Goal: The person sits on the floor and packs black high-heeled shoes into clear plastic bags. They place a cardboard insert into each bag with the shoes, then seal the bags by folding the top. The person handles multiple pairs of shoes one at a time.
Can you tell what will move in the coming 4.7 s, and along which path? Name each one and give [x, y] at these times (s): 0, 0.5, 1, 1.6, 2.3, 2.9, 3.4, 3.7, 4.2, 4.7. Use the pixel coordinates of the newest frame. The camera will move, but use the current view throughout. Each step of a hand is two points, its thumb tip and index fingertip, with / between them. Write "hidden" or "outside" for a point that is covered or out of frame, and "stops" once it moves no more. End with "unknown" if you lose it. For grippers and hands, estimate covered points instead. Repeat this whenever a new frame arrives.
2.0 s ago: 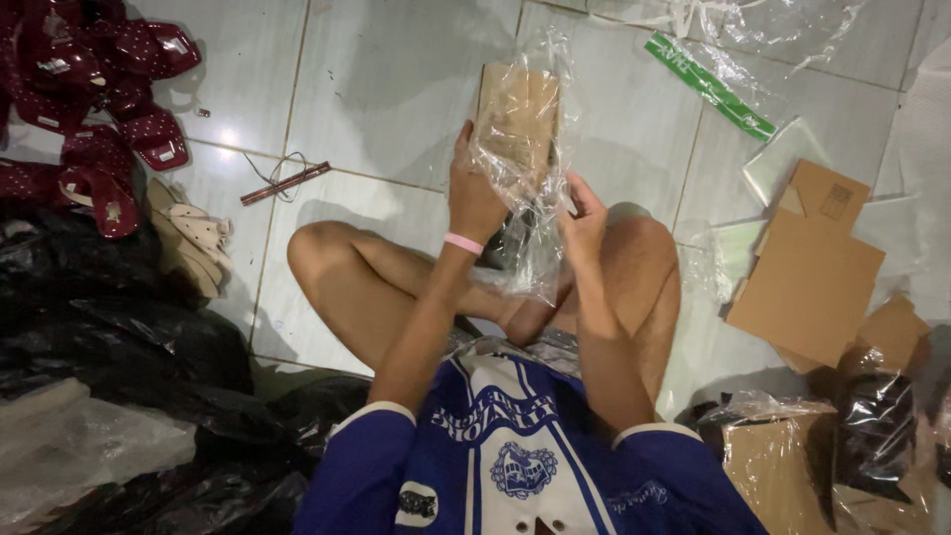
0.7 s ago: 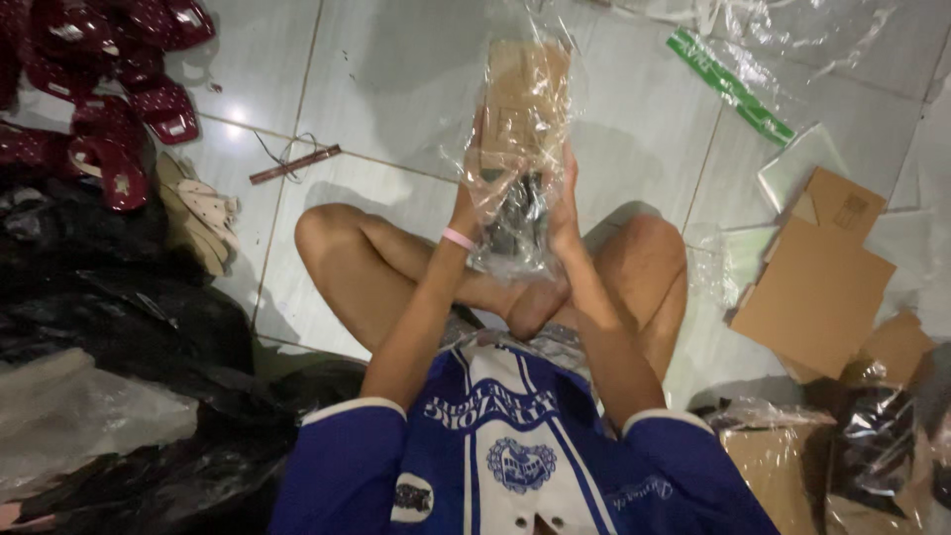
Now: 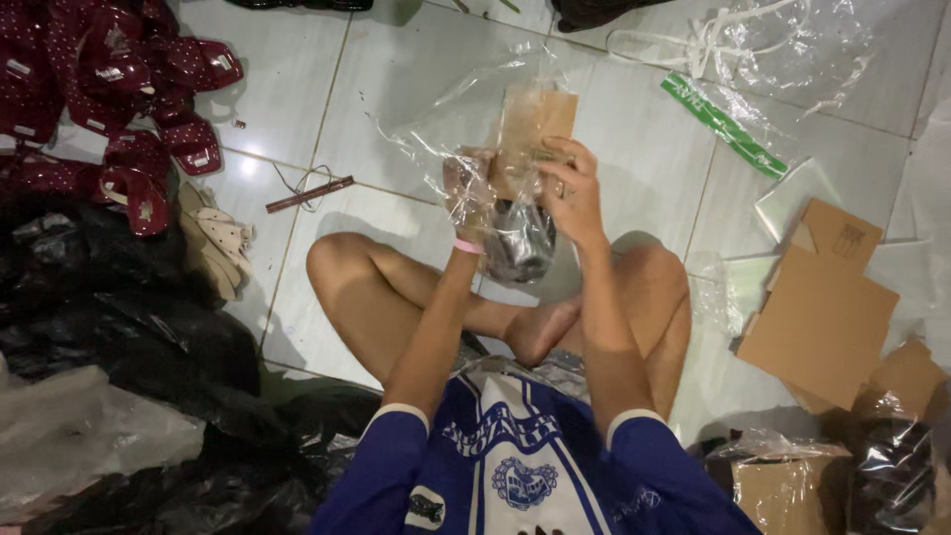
clear plastic bag with black shoes and cardboard insert: [526, 181] [529, 186] [533, 177] [525, 178] [528, 166] stops
left hand: [482, 161]/[475, 148] [486, 167]/[484, 144] [426, 152]/[445, 143] [435, 138]/[458, 139] [469, 128]/[489, 119] [439, 124]/[461, 132] [438, 118]/[461, 130] [424, 120]/[461, 124] [486, 129]/[503, 127] [422, 135]/[456, 151]
right hand: [541, 175]/[544, 158] [627, 179]/[598, 164] [631, 160]/[607, 162] [604, 146]/[589, 133] [630, 143]/[610, 155] [636, 141]/[622, 156] [606, 150]/[595, 102] [625, 146]/[602, 164] [642, 153]/[608, 163] [639, 145]/[617, 159]

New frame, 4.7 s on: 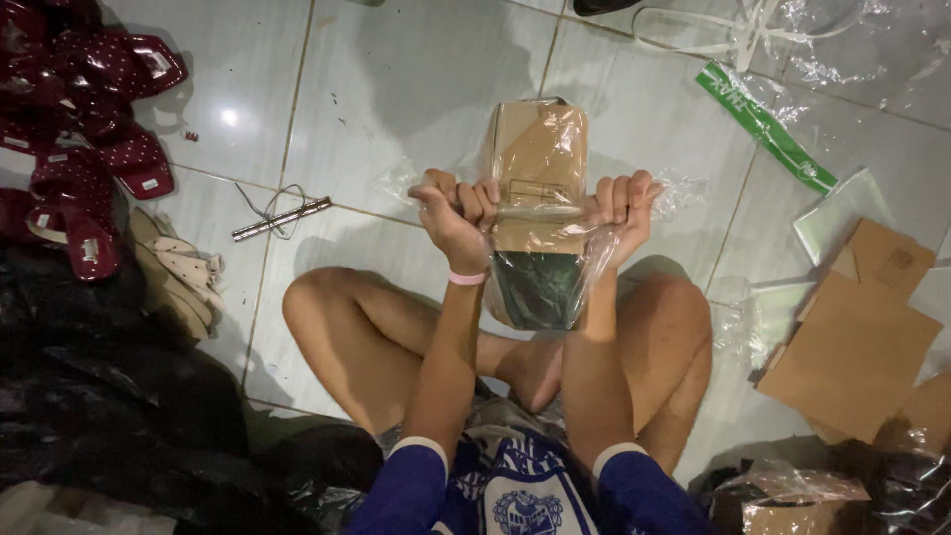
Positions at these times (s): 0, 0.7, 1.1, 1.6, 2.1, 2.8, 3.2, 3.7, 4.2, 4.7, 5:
clear plastic bag with black shoes and cardboard insert: [538, 213] [536, 213] [533, 211] [528, 221] [534, 241] [579, 104] [543, 312] [545, 316] [533, 243] [495, 228] [490, 209]
left hand: [411, 186]/[451, 199] [407, 167]/[442, 192] [406, 163]/[444, 182] [403, 169]/[436, 203] [427, 133]/[450, 183] [439, 132]/[465, 174] [428, 148]/[452, 202] [535, 210]/[537, 222] [493, 183]/[525, 181] [431, 207]/[429, 218] [409, 195]/[409, 188]
right hand: [661, 185]/[635, 201] [648, 171]/[636, 196] [640, 168]/[626, 194] [652, 181]/[624, 210] [637, 172]/[643, 176] [692, 149]/[681, 166] [700, 187]/[670, 229] [638, 192]/[609, 235] [503, 198]/[507, 175] [532, 227]/[544, 196] [525, 216]/[528, 182]

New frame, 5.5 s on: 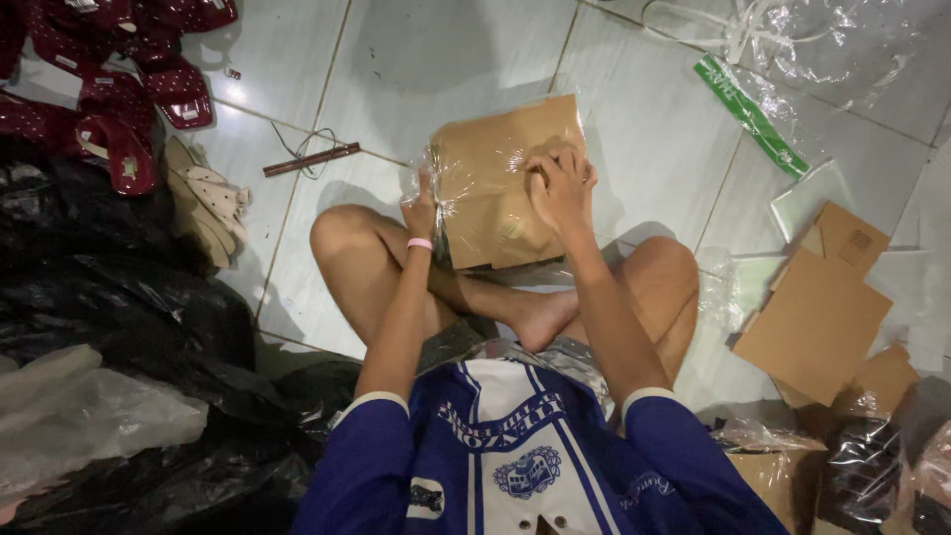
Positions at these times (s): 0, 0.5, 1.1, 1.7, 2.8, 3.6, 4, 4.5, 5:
clear plastic bag with black shoes and cardboard insert: [508, 186] [511, 185] [514, 186] [545, 185] [532, 202] [564, 209] stops
left hand: [426, 172]/[436, 199] [426, 168]/[434, 194] [524, 160]/[514, 180] [586, 132]/[587, 149] [531, 218]/[534, 198] [563, 224]/[576, 205] [563, 236]/[573, 209] [571, 216]/[575, 203] [566, 187]/[571, 218]
right hand: [540, 181]/[532, 173] [552, 185]/[553, 162] [574, 198]/[582, 173] [547, 197]/[554, 182] [547, 172]/[547, 160] [589, 232]/[587, 215] [583, 245]/[596, 236] [583, 217]/[576, 212] [600, 230]/[596, 230]

